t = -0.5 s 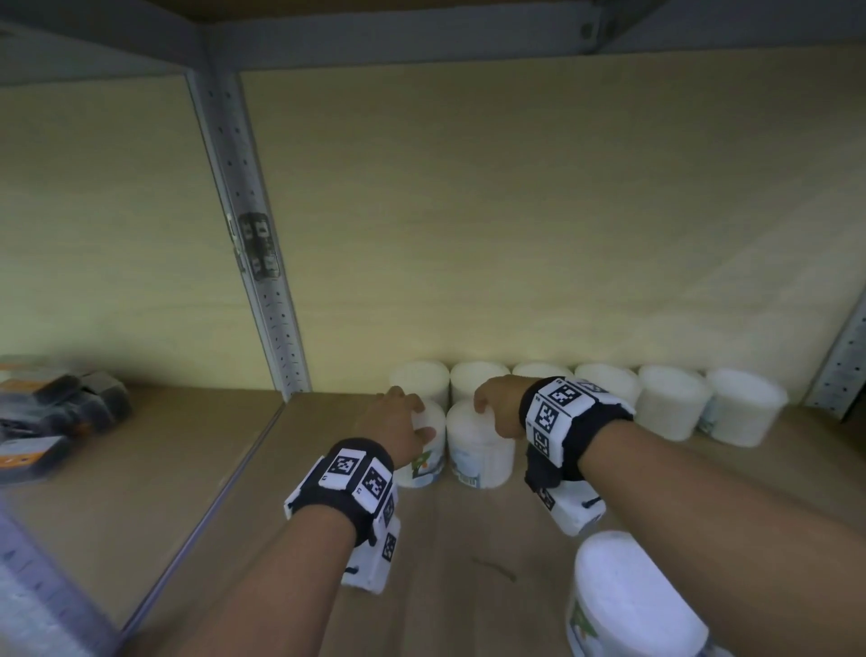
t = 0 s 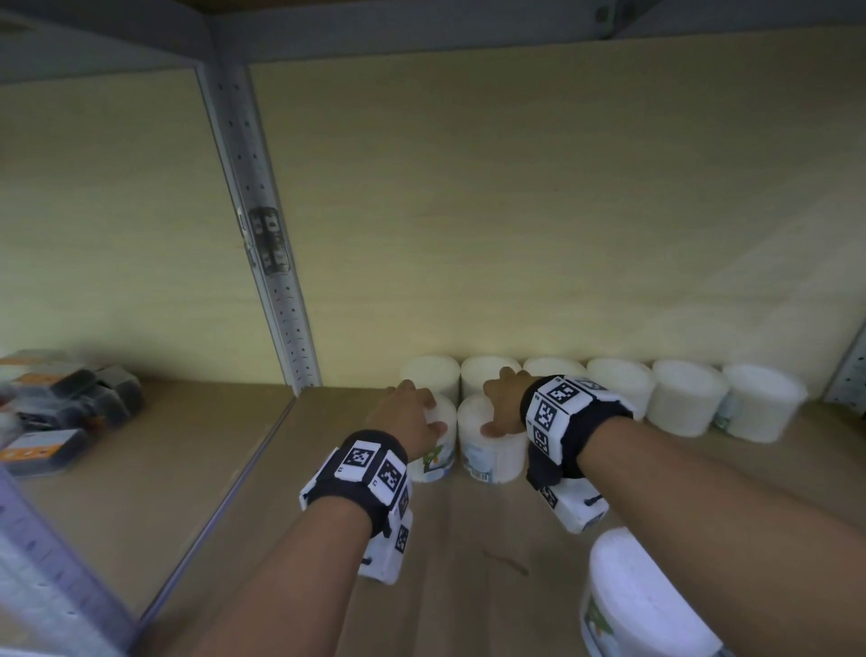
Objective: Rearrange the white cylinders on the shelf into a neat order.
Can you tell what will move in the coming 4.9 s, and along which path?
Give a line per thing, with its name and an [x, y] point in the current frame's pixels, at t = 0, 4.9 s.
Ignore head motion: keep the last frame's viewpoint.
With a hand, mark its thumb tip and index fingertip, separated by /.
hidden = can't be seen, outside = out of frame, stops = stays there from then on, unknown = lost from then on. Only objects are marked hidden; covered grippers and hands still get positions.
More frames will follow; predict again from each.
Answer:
white cylindrical tub with label: [432, 442] [416, 503]
white cylindrical tub with label: [491, 442] [471, 494]
left hand: [444, 419]/[431, 402] [422, 475]/[413, 445]
right hand: [484, 426]/[493, 391] [475, 514]/[463, 439]

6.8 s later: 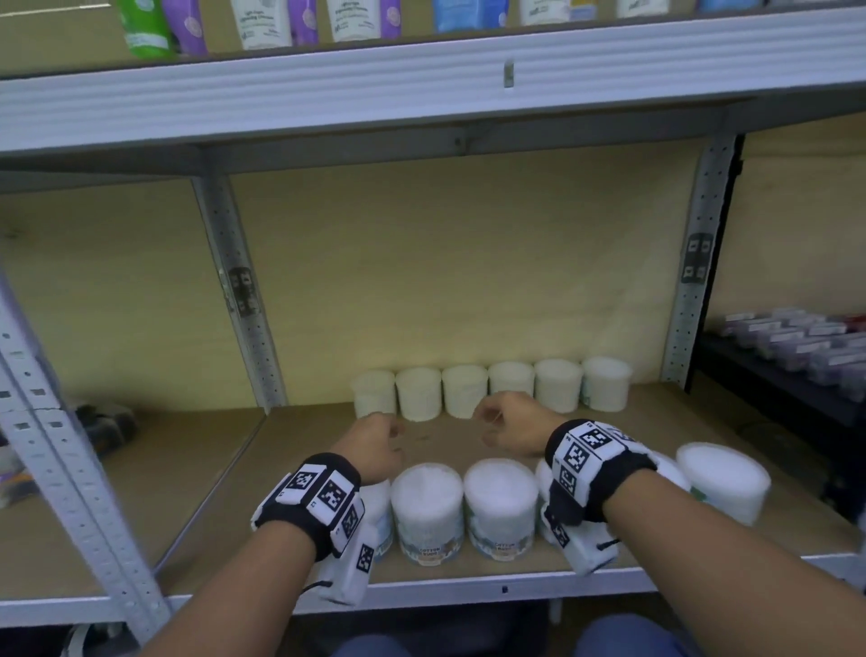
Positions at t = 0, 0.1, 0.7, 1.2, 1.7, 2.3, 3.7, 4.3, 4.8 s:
left hand: [403, 447]/[403, 421] [429, 434]/[427, 410] [567, 360]/[560, 349] [568, 361]/[559, 351] [572, 374]/[558, 362] stops
right hand: [480, 437]/[475, 417] [511, 420]/[505, 404] [678, 360]/[674, 357] [630, 363]/[635, 357] [599, 376]/[614, 371] [600, 375]/[612, 369] [610, 367]/[604, 349] [600, 367]/[606, 356] [592, 366]/[610, 358]

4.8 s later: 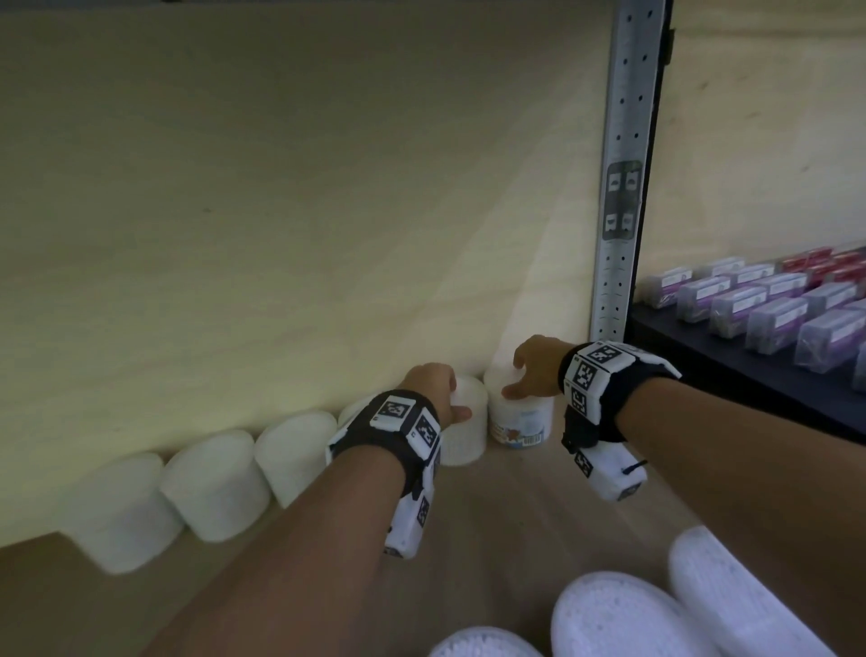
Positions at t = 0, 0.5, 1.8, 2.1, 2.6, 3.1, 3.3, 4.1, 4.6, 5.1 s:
left hand: [469, 406]/[449, 384] [468, 408]/[451, 376] [468, 407]/[450, 377] [469, 408]/[450, 378] [466, 409]/[454, 377] [477, 396]/[460, 367] [479, 403]/[456, 377] [476, 397]/[446, 376] [473, 385]/[447, 368] [458, 399]/[460, 372]
right hand: [498, 384]/[522, 363] [510, 378]/[513, 360] [503, 385]/[518, 357] [512, 392]/[507, 359] [518, 399]/[521, 371] [507, 415]/[506, 384] [521, 412]/[521, 376] [516, 409]/[511, 374] [510, 411]/[508, 377] [512, 416]/[512, 383]

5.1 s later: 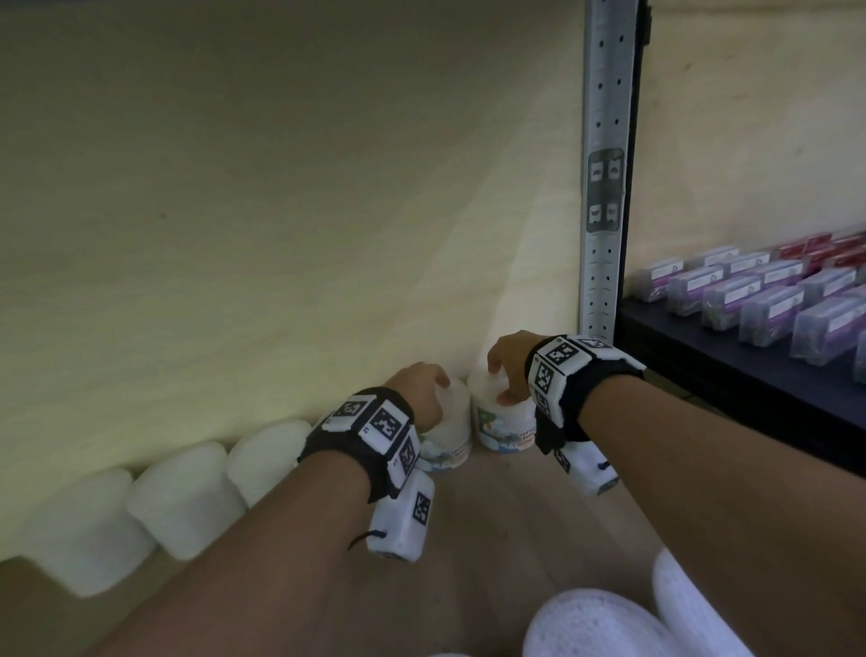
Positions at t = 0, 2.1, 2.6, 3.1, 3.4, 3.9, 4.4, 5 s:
white cylindrical tub with label: [503, 412] [596, 503] [604, 514] hidden hidden hidden hidden hidden
white cylindrical tub with label: [445, 428] [552, 534] [509, 573] stops
white cylindrical tub with label: [330, 434] [330, 434] [330, 434] [330, 434] [335, 455] stops
white cylindrical tub with label: [267, 459] [267, 459] [267, 459] [267, 459] [279, 481] [285, 481] stops
left hand: [439, 404]/[442, 375] [552, 549]/[530, 488] [425, 507]/[426, 516] [273, 451]/[270, 422] [280, 439]/[272, 411] [283, 445]/[273, 418] stops
right hand: [500, 419]/[500, 384] [624, 529]/[591, 477] [542, 445]/[536, 418] [366, 414]/[380, 391] [329, 420]/[357, 401] [330, 432]/[358, 404] [349, 420]/[334, 401] [335, 436]/[348, 397]

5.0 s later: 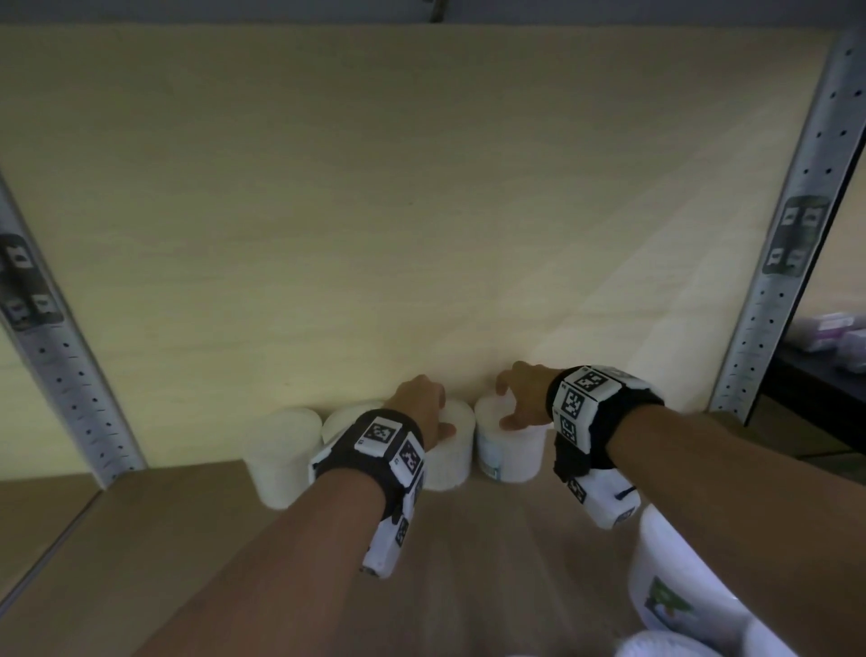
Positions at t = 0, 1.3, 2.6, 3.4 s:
left hand: [454, 421]/[439, 397] [453, 422]/[439, 402] [453, 421]/[440, 401] [425, 427]/[455, 406]
right hand: [498, 419]/[503, 387] [489, 419]/[509, 391] [492, 421]/[509, 394] [499, 437]/[501, 395]

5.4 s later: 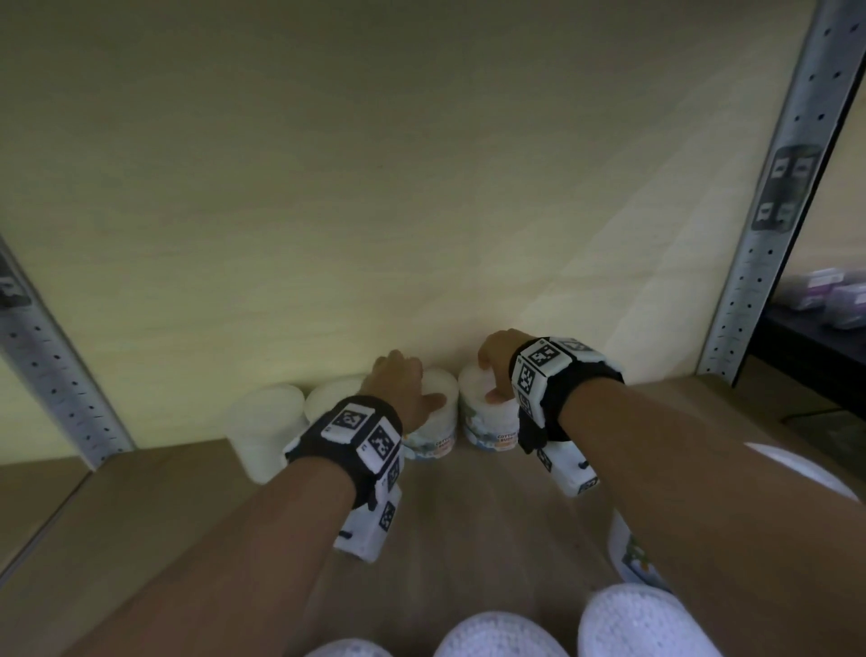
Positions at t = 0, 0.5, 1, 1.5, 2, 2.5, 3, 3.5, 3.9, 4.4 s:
white cylindrical tub with label: hidden [491, 410] [499, 422] [540, 512] [540, 507] [583, 564] [539, 571] stops
white cylindrical tub with label: [430, 417] [426, 417] [428, 426] [449, 513] [475, 549] [466, 558] stops
white cylindrical tub with label: [332, 397] [332, 397] [332, 397] [332, 397] [332, 397] [332, 397] [332, 397] [332, 397] [332, 431] [329, 430]
left hand: [442, 393]/[418, 372] [428, 399]/[428, 371] [432, 412]/[433, 383] [456, 490]/[455, 451] [478, 579]/[469, 510] [441, 535]/[453, 487] [311, 454]/[319, 419] [268, 420]/[262, 394] [278, 413]/[271, 395] [279, 413]/[272, 395]

